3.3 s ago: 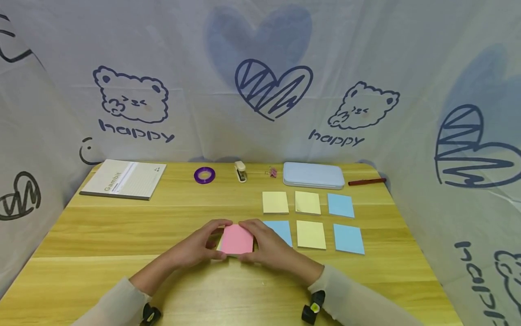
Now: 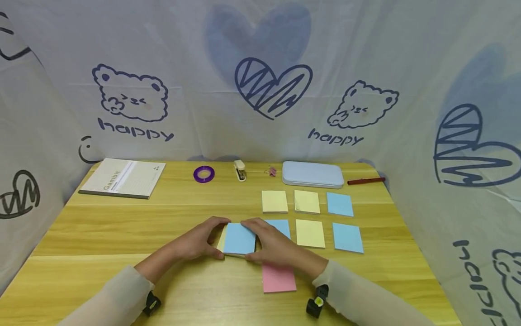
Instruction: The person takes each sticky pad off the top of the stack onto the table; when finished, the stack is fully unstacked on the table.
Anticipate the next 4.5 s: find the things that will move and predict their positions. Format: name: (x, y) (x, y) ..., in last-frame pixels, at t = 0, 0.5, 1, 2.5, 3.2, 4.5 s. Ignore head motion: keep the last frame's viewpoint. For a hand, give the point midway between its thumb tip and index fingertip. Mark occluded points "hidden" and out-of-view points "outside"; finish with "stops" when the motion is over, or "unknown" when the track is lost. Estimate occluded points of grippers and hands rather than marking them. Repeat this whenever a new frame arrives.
blue sticky pad: (239, 238) (258, 242) (288, 254) (319, 271) (320, 267) (320, 267)
right hand: (242, 235) (260, 237) (287, 249) (313, 261) (282, 237) (238, 235)

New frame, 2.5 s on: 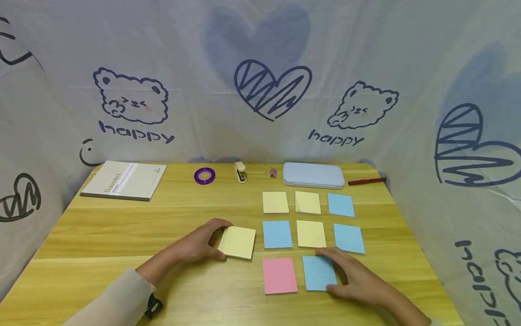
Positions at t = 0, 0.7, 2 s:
right hand: (314, 262) (282, 239) (238, 237)

